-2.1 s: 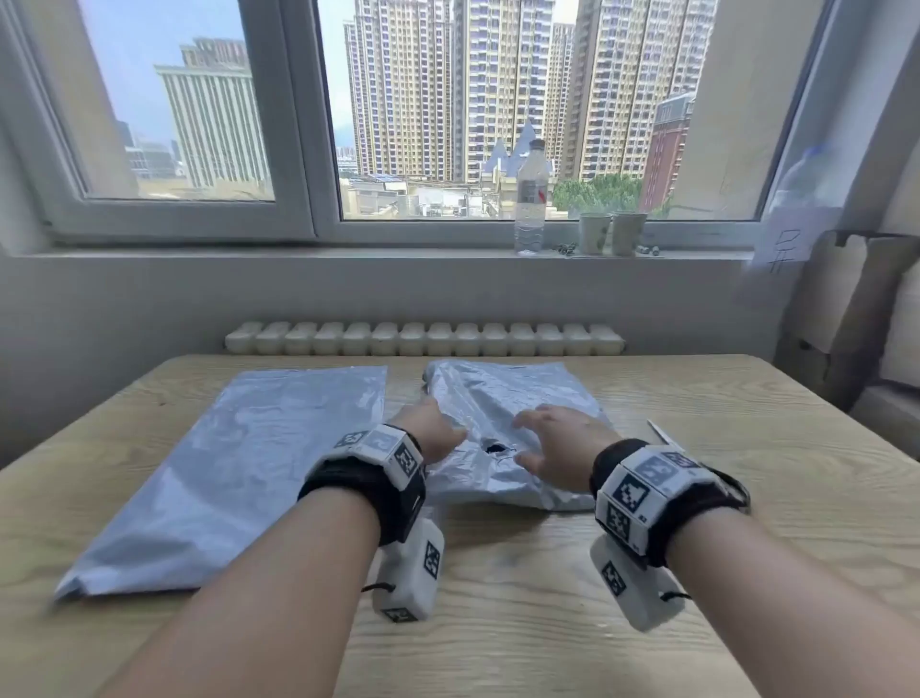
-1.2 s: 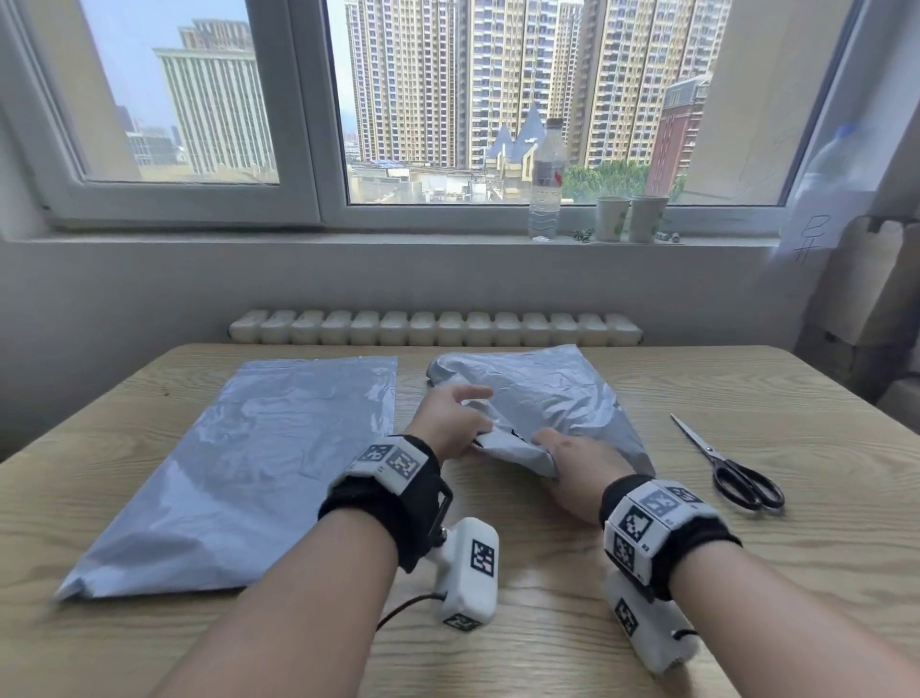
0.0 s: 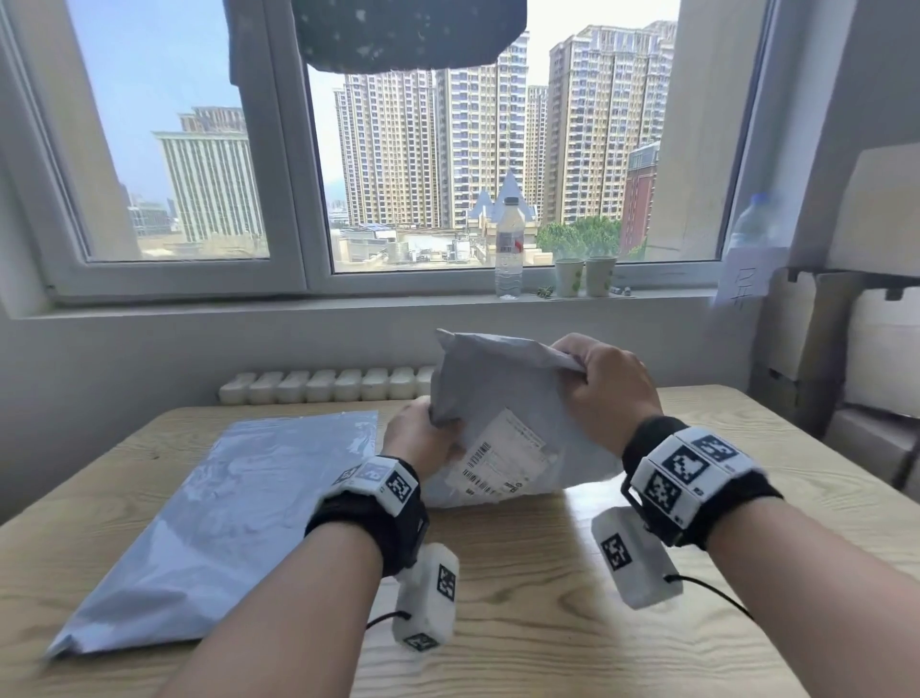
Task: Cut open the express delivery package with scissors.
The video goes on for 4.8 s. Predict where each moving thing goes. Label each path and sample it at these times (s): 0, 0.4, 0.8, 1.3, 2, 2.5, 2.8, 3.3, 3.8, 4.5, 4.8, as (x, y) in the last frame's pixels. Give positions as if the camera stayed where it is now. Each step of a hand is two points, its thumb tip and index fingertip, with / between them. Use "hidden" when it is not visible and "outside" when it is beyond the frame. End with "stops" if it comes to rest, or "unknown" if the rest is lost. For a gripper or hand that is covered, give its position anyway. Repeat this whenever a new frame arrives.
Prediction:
crumpled gray mailer bag: (515, 419) (517, 400) (518, 431) (512, 504) (498, 503) (490, 504) (487, 511) (491, 498) (486, 507) stops
black-handled scissors: (650, 482) (650, 482) (650, 482) (650, 482) (674, 510) (667, 501) (642, 541) (674, 493) (688, 588) (688, 621) (677, 614)
white shipping label: (500, 458) (474, 432) (493, 413) hidden hidden hidden hidden hidden hidden hidden hidden
left hand: (459, 422)/(457, 424) (451, 370)/(440, 377) (500, 344)/(470, 317) (538, 499)/(523, 473) (534, 494)/(513, 486) (588, 550)/(581, 516) (591, 566)/(580, 530) (611, 528)/(602, 522) (612, 539)/(596, 530) (598, 523)/(598, 530) (600, 518)/(598, 529)
right hand: (567, 373)/(546, 367) (578, 354)/(571, 372) (593, 423)/(581, 429) (659, 484)/(646, 474) (672, 534)/(687, 525) (613, 493)/(638, 494) (616, 545)/(627, 540) (637, 503)/(658, 490) (625, 530)/(647, 576) (631, 550)/(649, 599) (618, 548)/(635, 588)

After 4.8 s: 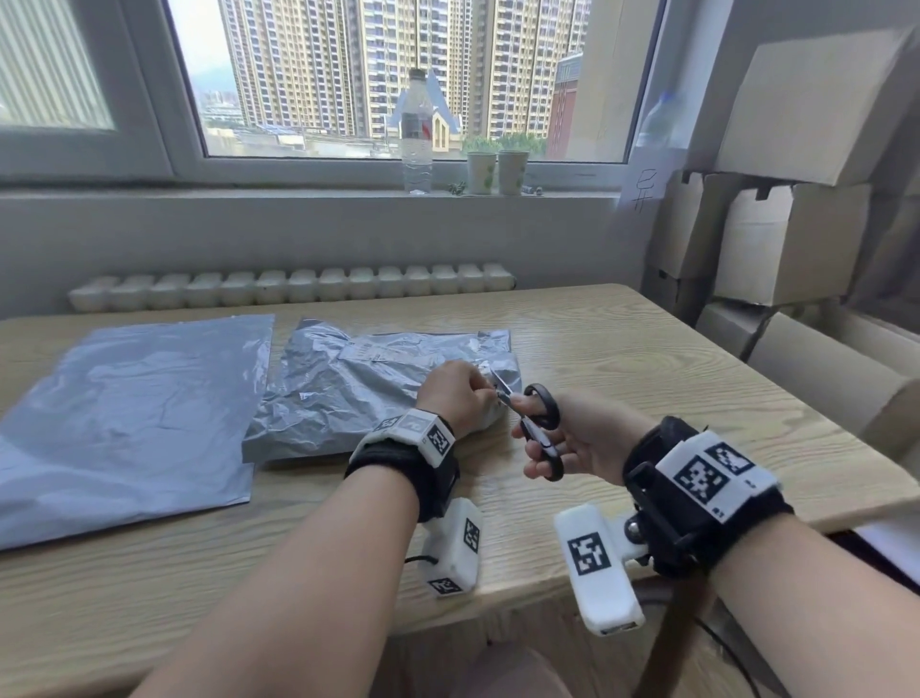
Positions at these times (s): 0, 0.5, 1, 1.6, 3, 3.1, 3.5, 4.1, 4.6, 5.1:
black-handled scissors: (528, 417) (535, 416) (520, 421) (518, 407) (509, 414) (511, 414) (505, 406) (513, 397) (500, 389) (514, 378)
left hand: (494, 390)/(493, 401) (490, 376)/(471, 367) (484, 378)/(483, 385) (479, 370)/(475, 385) (488, 393)/(484, 394) (486, 397)/(484, 395) (482, 401)/(481, 398) (477, 360)/(477, 370) (477, 366)/(479, 363) (472, 352)/(476, 339)
right hand: (503, 405)/(516, 438) (525, 420)/(524, 436) (498, 411)/(508, 443) (500, 397)/(505, 426) (494, 405)/(496, 423) (494, 402)/(498, 428) (489, 393)/(489, 411) (498, 383)/(496, 403) (483, 377)/(486, 398) (498, 364)/(495, 385)

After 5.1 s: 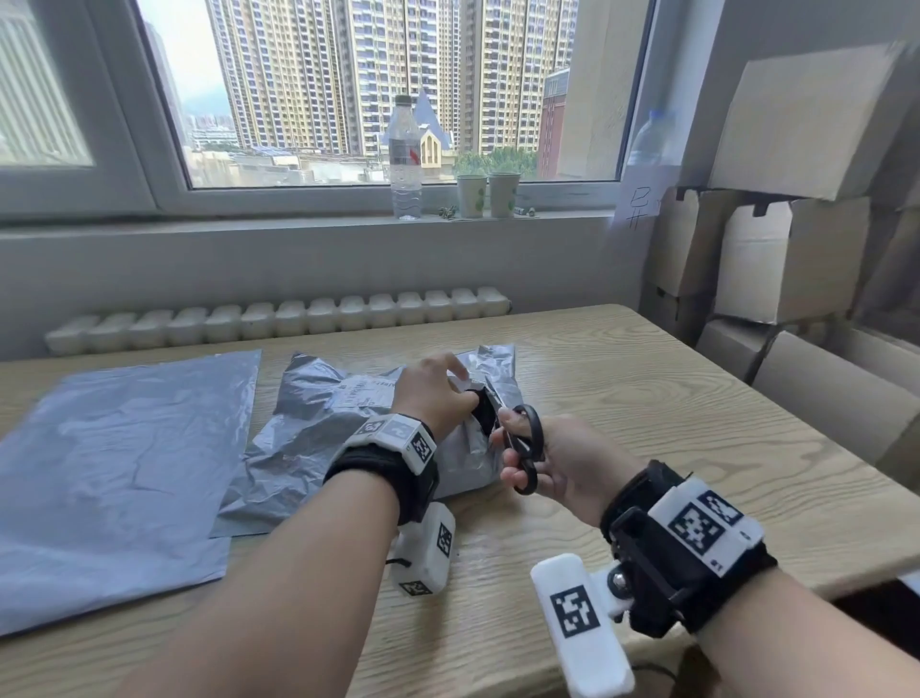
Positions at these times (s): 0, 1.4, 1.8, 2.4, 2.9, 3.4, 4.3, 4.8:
black-handled scissors: (512, 429) (501, 408) (493, 406) (492, 404) (490, 398) (487, 385) (501, 383) (574, 381)
left hand: (467, 393)/(470, 378) (465, 380)/(469, 383) (458, 383)/(462, 384) (459, 375)/(476, 377) (464, 379)/(469, 374) (457, 379)/(454, 376) (419, 371)/(449, 360) (460, 391)/(472, 366)
right hand: (494, 415)/(491, 437) (485, 390)/(483, 429) (477, 397)/(476, 419) (479, 390)/(477, 420) (476, 394)/(474, 413) (471, 381)/(469, 400) (486, 379)/(486, 399) (566, 388)/(576, 406)

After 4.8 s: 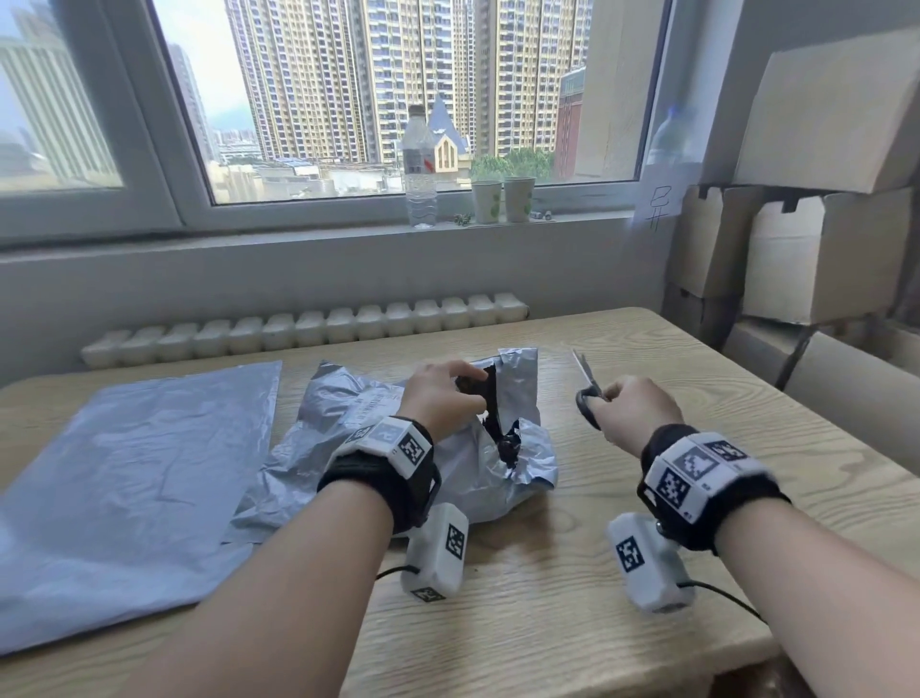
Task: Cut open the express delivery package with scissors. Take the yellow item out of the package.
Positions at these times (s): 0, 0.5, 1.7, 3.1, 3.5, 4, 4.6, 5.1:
black-handled scissors: (592, 391) (597, 446) (576, 458) stops
yellow item in clear plastic wrap: hidden hidden (453, 465) (443, 457) (464, 423) (462, 439) (499, 456) (520, 465)
white shipping label: hidden hidden hidden (363, 414) (371, 398) (381, 409) hidden hidden
left hand: (476, 402)/(488, 376) (444, 426)/(446, 376) (432, 488)/(428, 398) (434, 506)/(449, 413) (437, 481)/(456, 390) (462, 475)/(461, 407) (450, 474)/(455, 412) (447, 486)/(458, 414)
right hand: (585, 398)/(596, 416) (606, 445)/(612, 451) (446, 471)/(470, 465) (465, 460)/(451, 449) (493, 421)/(485, 412) (453, 472)/(478, 416) (521, 489)/(523, 425) (557, 495)/(550, 440)

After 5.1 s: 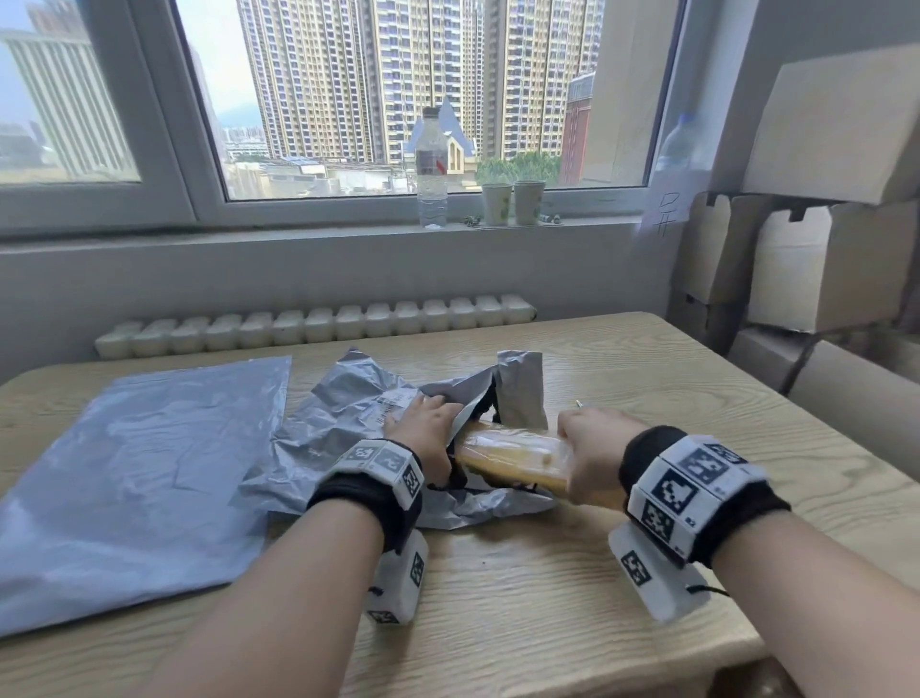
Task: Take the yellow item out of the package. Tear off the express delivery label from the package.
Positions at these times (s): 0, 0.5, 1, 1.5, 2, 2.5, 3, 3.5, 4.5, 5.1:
crumpled gray mailer bag: (398, 436) (400, 438) (398, 438) (398, 436) (401, 441) (397, 447) (399, 447) (404, 446) (407, 375) (427, 455)
yellow item in clear plastic wrap: (532, 461) (570, 430) (597, 377) (568, 400) (545, 402) stops
white shipping label: hidden hidden hidden hidden hidden (396, 437) (400, 444) (405, 434) (412, 331) (437, 429)
left hand: (455, 482)/(466, 411) (441, 473)/(465, 403) (434, 476)/(457, 405) (447, 470)/(458, 424) (436, 480)/(458, 417) (354, 481)/(360, 427) (355, 480)/(366, 451) (367, 474)/(384, 477) (420, 381)/(394, 374) (405, 509)/(399, 485)
right hand: (565, 492)/(558, 439) (557, 430)/(542, 395) (634, 380)/(619, 366) (574, 394)/(569, 395) (526, 381)/(481, 321) (456, 476)/(448, 465) (442, 499)/(429, 502) (488, 417)/(490, 369) (522, 372)/(481, 355) (494, 470)/(493, 476)

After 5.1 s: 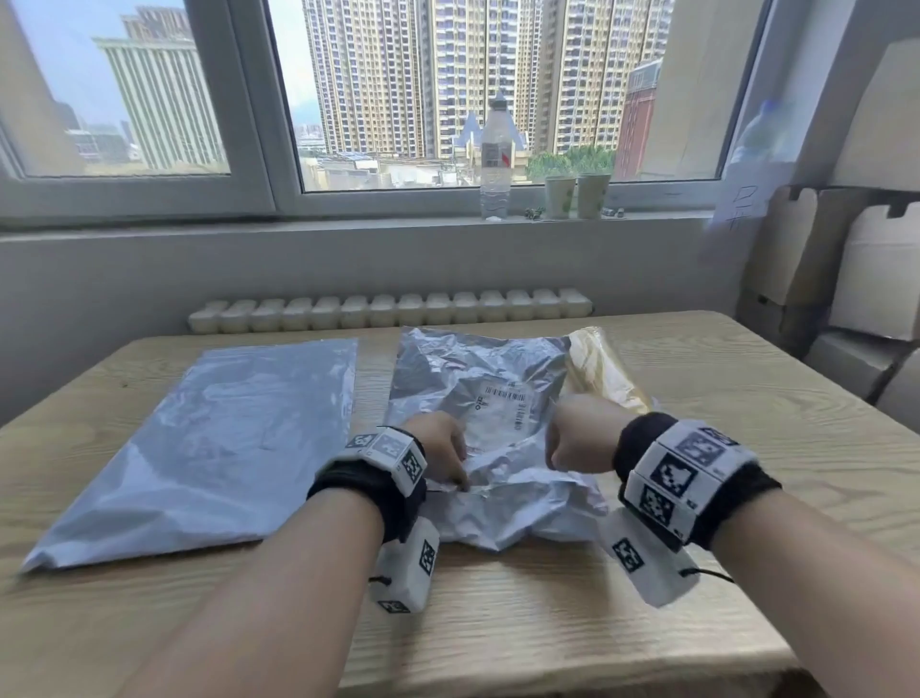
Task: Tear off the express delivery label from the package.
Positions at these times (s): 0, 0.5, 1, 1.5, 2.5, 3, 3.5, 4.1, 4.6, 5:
crumpled gray mailer bag: (492, 436) (487, 446) (484, 452) (482, 451) (486, 459) (486, 460) (488, 459) (502, 457) stops
white shipping label: (502, 412) (497, 412) (490, 405) (482, 399) (484, 408) (482, 409) (483, 411) (499, 408) stops
left hand: (469, 484)/(462, 462) (455, 462)/(448, 446) (445, 442)/(446, 445) (456, 441)/(456, 446) (463, 453)/(455, 449) (470, 447)/(454, 447) (468, 453)/(455, 449) (484, 396)/(477, 402) (502, 464)/(474, 455) (502, 466)/(475, 459)
right hand: (559, 454)/(556, 461) (533, 475)/(542, 463) (451, 448)/(474, 442) (466, 448)/(466, 450) (476, 443)/(485, 452) (472, 452)/(476, 452) (469, 435)/(487, 445) (506, 453)/(508, 459) (507, 444)/(517, 458) (501, 447)/(511, 450)

